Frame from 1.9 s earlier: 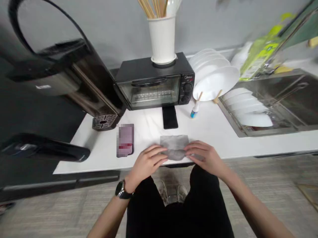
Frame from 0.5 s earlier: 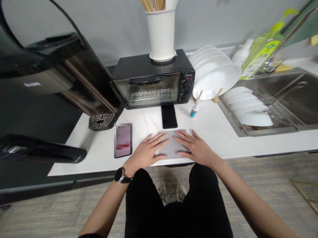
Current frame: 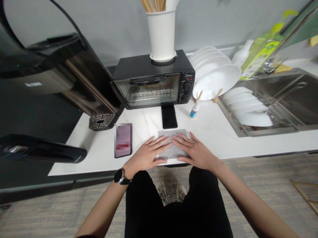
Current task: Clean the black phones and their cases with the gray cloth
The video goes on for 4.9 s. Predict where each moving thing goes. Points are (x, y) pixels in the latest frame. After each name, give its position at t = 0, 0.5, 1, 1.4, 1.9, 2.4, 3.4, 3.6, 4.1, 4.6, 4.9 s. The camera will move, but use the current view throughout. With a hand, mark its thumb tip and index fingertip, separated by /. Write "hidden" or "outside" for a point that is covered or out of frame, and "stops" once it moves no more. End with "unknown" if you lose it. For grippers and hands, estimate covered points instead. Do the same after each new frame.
small white and blue spray bottle: (194, 110) (195, 110) (186, 157) (214, 160) (205, 144) hidden hidden hidden (202, 111) (200, 108) (200, 108)
left hand: (167, 163)/(173, 144) (168, 159)/(172, 141) (183, 155)/(178, 151) (162, 161)/(156, 167) (155, 140)/(153, 149) (156, 140)/(153, 149) (174, 156)/(167, 155) (184, 162)/(177, 163) (169, 146)/(169, 137) (168, 164)/(171, 150) (168, 175)/(170, 157)
right hand: (177, 160)/(171, 141) (191, 110)/(195, 104) (181, 159)/(180, 155) (206, 163)/(205, 163) (200, 143)/(193, 132) (182, 141)/(174, 138) (189, 152)/(174, 148) (187, 162)/(172, 161) (195, 113)/(209, 94) (185, 162)/(178, 149) (185, 178)/(180, 159)

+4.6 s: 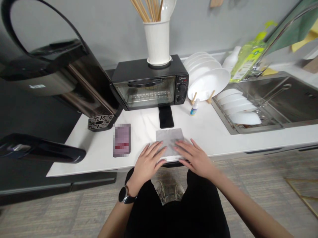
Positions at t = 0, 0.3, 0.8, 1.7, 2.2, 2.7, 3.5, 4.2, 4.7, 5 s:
gray cloth: (170, 141) (170, 148) stops
black phone: (166, 116) (166, 116) (166, 117) (172, 119) (173, 119) (173, 120) (170, 118) stops
translucent black-edged phone case: (166, 116) (166, 116) (166, 117) (172, 119) (173, 120) (173, 120) (169, 117) stops
left hand: (165, 161)/(168, 148) (165, 173)/(167, 155) (172, 132)/(171, 123) (168, 128)/(167, 111) (171, 128)/(169, 113) (171, 128)/(170, 113) (170, 126)/(164, 108) stops
right hand: (181, 160)/(174, 147) (181, 174)/(176, 156) (181, 128)/(177, 126) (173, 109)/(174, 115) (178, 108)/(177, 113) (178, 109)/(177, 111) (175, 110)/(173, 111) (176, 110)/(172, 111) (176, 110)/(172, 110) (175, 110)/(174, 109)

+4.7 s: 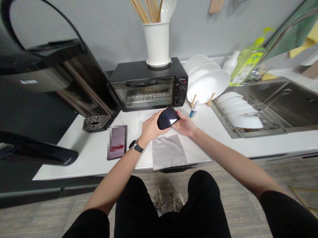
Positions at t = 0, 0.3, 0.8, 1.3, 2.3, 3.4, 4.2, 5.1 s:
gray cloth: (168, 152) (168, 152) (168, 152) (168, 152) (168, 152) (177, 134) (178, 134) (166, 139)
black phone: (167, 118) (168, 118) (162, 113) (163, 116) (164, 120) stops
translucent black-edged phone case: (167, 118) (169, 120) (169, 122) (170, 127) (169, 124) (169, 142) (168, 142) (173, 141)
left hand: (168, 128)/(164, 110) (169, 128)/(164, 109) (167, 121)/(157, 104) unknown
right hand: (174, 111)/(170, 111) (173, 111)/(172, 110) (173, 110)/(171, 108) (176, 110)/(178, 110) (176, 111)/(172, 106) (174, 147)/(172, 137) (172, 151)/(174, 136) (154, 156)/(162, 141)

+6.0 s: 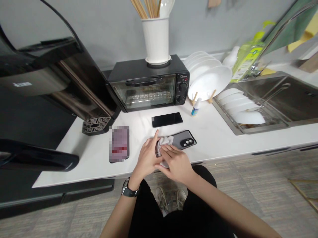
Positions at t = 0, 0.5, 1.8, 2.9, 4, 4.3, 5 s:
gray cloth: (164, 143) (182, 135) (175, 144) (181, 137) (167, 148) (184, 136) (181, 143)
right hand: (156, 164)/(159, 151) (178, 149)/(181, 137) (177, 161)/(175, 149) (176, 148)/(180, 136) (165, 164)/(164, 152) (184, 148)/(186, 137) (182, 157)/(181, 145)

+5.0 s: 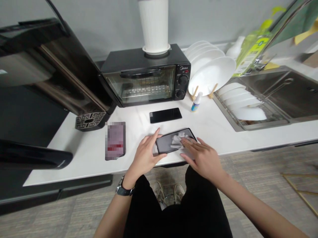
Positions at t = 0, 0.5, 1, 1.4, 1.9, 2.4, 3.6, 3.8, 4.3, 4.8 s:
gray cloth: (179, 140) (159, 144) (183, 134) (159, 142) (183, 132) (165, 146) (184, 135) (163, 141) (186, 135) (164, 144)
right hand: (180, 154)/(179, 141) (155, 158)/(156, 144) (183, 147)/(183, 134) (153, 160)/(155, 147) (180, 144)/(182, 133) (164, 163)/(162, 152) (178, 151)/(182, 136) (152, 162)/(161, 142) (183, 151)/(184, 137) (160, 165)/(161, 150)

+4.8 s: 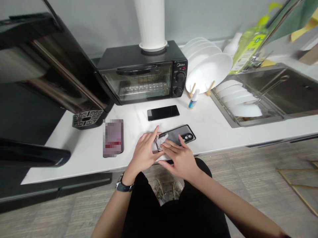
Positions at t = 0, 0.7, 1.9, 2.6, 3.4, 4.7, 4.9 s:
gray cloth: (161, 141) (161, 139) (170, 130) (172, 127) (153, 141) (183, 127) (161, 136)
translucent black-edged phone case: (175, 138) (176, 137) (171, 138) (171, 131) (175, 133) (170, 136) (173, 131)
left hand: (163, 151)/(159, 126) (165, 149)/(158, 125) (164, 149)/(161, 128) (161, 139)/(164, 134) (158, 143)/(160, 147) (161, 141)/(164, 139) (155, 144)/(159, 148)
right hand: (157, 162)/(158, 148) (157, 160)/(160, 142) (178, 135)/(175, 134) (175, 133)/(170, 132) (163, 142)/(154, 136) (176, 143)/(174, 125) (162, 157)/(153, 137)

